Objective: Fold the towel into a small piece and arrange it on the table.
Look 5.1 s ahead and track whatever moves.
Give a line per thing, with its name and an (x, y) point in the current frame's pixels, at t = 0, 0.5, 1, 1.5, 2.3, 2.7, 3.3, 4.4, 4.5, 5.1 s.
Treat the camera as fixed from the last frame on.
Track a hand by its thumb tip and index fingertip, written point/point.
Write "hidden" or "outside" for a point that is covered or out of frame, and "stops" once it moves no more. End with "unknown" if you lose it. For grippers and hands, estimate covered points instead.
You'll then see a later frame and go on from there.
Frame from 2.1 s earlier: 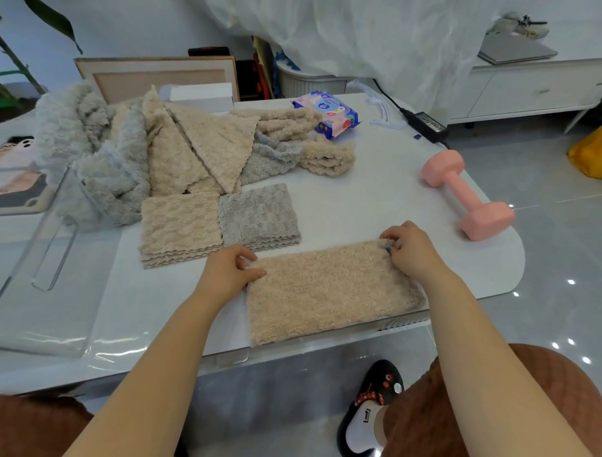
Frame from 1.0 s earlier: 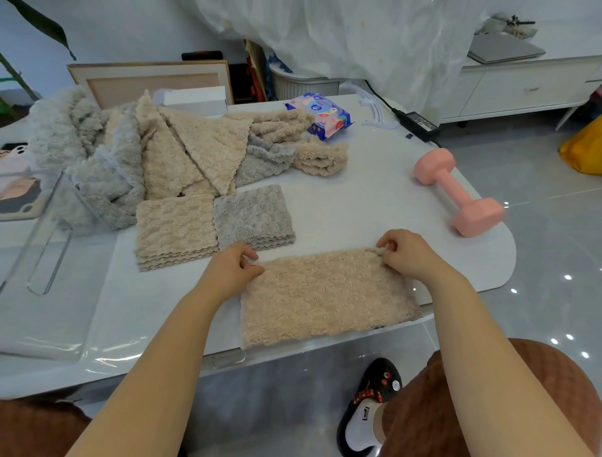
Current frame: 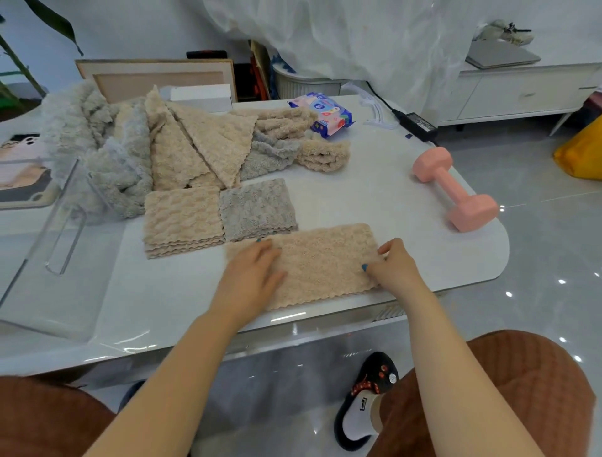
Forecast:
beige textured towel: (310, 265) (328, 263) (303, 254) (297, 258) (298, 264) (289, 243) (180, 211) stops
beige textured towel: (323, 155) (323, 155) (323, 155) (323, 155) (323, 155) (323, 155) (323, 155) (315, 163) (314, 172) (337, 254)
left hand: (285, 269)/(277, 252) (281, 275)/(267, 246) (268, 234)/(268, 242) (263, 242)/(259, 248) (280, 250)/(265, 261) (263, 230)/(244, 224) (158, 206)/(139, 198) (228, 211)/(223, 201) (229, 211)/(223, 201) (296, 272)/(308, 229)
right hand: (366, 265)/(377, 254) (407, 254)/(406, 232) (293, 293)/(295, 268) (287, 302)/(274, 302) (328, 254)/(335, 241) (306, 248)/(325, 234) (207, 230)/(198, 210) (313, 189)/(314, 193) (313, 196)/(318, 210) (376, 264)/(362, 256)

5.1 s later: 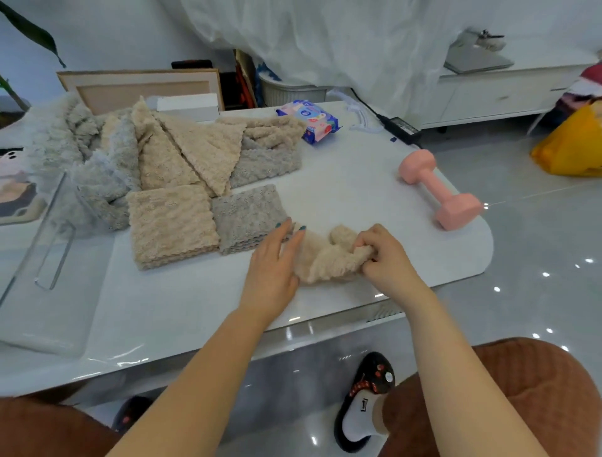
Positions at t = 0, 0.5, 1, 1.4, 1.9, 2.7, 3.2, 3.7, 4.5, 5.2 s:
beige textured towel: (329, 256) (331, 262) (326, 271) (312, 209) (301, 272) (294, 281) (291, 277) (294, 276) (315, 291) (297, 280)
left hand: (290, 276)/(300, 233) (298, 229)/(308, 228) (286, 228)/(293, 232) (268, 229)/(282, 228) (277, 287)/(257, 293) (244, 281)/(235, 281) (235, 257)/(209, 243) (237, 270)/(211, 255) (275, 262)/(270, 253) (303, 289)/(300, 278)
right hand: (368, 265)/(354, 257) (360, 251)/(359, 256) (358, 244)/(338, 238) (373, 252)/(361, 246) (348, 258)/(352, 244) (359, 257)/(356, 260) (351, 239)/(358, 241) (359, 256)/(373, 265) (369, 270)/(379, 277) (365, 271)/(358, 262)

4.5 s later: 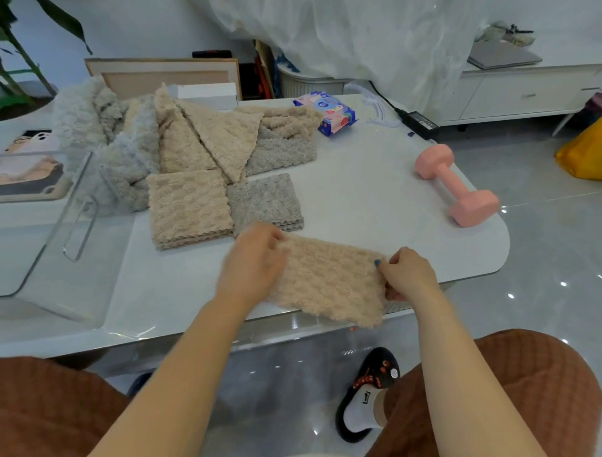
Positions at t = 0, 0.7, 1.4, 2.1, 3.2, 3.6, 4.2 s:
beige textured towel: (325, 279) (309, 266) (283, 272) (257, 275) (325, 241) (315, 241) (326, 171)
left hand: (287, 247)/(283, 238) (313, 275)/(311, 263) (277, 283)/(280, 278) (228, 266)/(222, 255) (295, 221)/(288, 216) (293, 241)/(292, 225) (299, 172)/(306, 165)
right hand: (380, 262)/(390, 269) (376, 261)/(370, 252) (325, 248)/(331, 255) (277, 242)/(268, 239) (354, 221)/(345, 203) (336, 245)/(330, 225) (358, 178)/(350, 159)

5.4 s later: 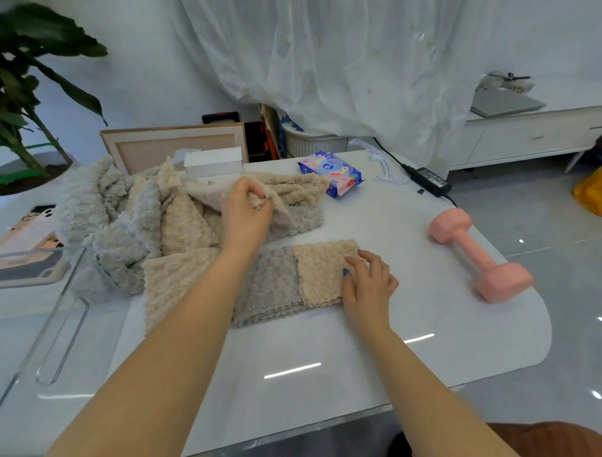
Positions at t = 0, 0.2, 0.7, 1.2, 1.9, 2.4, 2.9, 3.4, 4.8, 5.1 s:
beige textured towel: (240, 196) (287, 228) (264, 231) (263, 225) (291, 389) (287, 364) (285, 362) (291, 370) (288, 378) (294, 379)
left hand: (266, 199)/(263, 195) (293, 219)/(290, 196) (198, 215)/(217, 201) (159, 189)/(171, 172) (215, 456)/(208, 452) (215, 332)/(211, 339) (211, 336)/(210, 339) (226, 346)/(213, 345) (233, 400)/(214, 415) (277, 387)/(266, 338)
right hand: (351, 274)/(345, 262) (305, 269)/(328, 227) (328, 224)/(326, 237) (373, 184)/(350, 168) (401, 411)/(400, 419) (366, 311)/(356, 310) (357, 310)/(354, 313) (355, 317)/(347, 314) (389, 368)/(374, 376) (331, 359)/(324, 329)

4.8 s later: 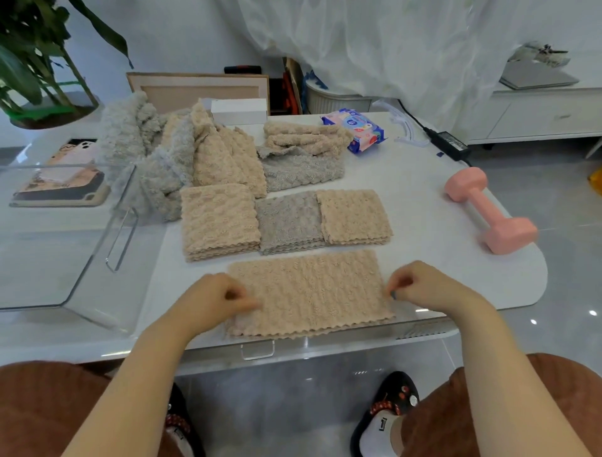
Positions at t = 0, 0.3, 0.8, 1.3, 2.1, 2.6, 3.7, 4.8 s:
beige textured towel: (309, 293) (314, 294) (322, 299) (309, 301) (294, 312) (296, 226) (316, 288) (343, 209)
left hand: (263, 303)/(246, 314) (301, 295)/(289, 263) (328, 311)/(318, 285) (380, 326)/(372, 327) (260, 299)/(248, 301) (266, 234)/(270, 227) (298, 272)/(275, 268) (257, 178)/(243, 175)
right hand: (398, 293)/(384, 297) (348, 281)/(341, 261) (365, 273)/(371, 265) (401, 292)/(395, 292) (294, 266)/(283, 258) (335, 227)/(320, 223) (345, 278)/(348, 275) (351, 189)/(341, 182)

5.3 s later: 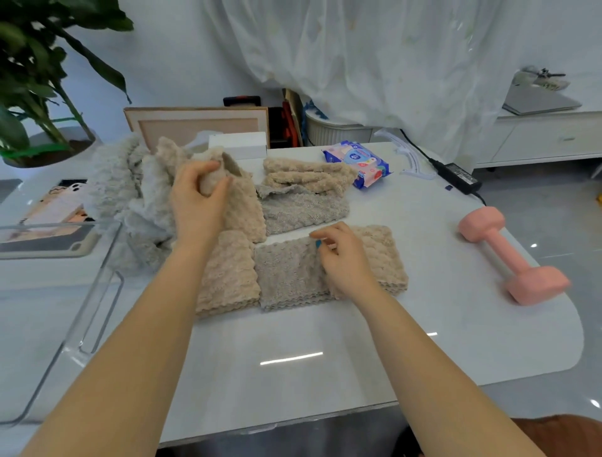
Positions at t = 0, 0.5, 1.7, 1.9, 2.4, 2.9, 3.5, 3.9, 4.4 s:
beige textured towel: (209, 177) (250, 270) (303, 401) (302, 406) (304, 390) (305, 361) (315, 369) (320, 365) (303, 362)
left hand: (226, 176)/(221, 164) (249, 256)/(249, 219) (227, 419)/(228, 428) (226, 397)/(224, 414) (234, 349)/(226, 355) (221, 325)/(221, 327) (244, 367)/(244, 373) (300, 369)/(294, 340) (380, 419)/(392, 411)
right hand: (323, 242)/(307, 235) (258, 312)/(266, 262) (414, 423)/(398, 430) (392, 378)/(387, 387) (376, 336)/(374, 336) (394, 316)/(386, 316) (396, 339)/(381, 340) (369, 342)/(362, 329) (385, 329)/(387, 329)

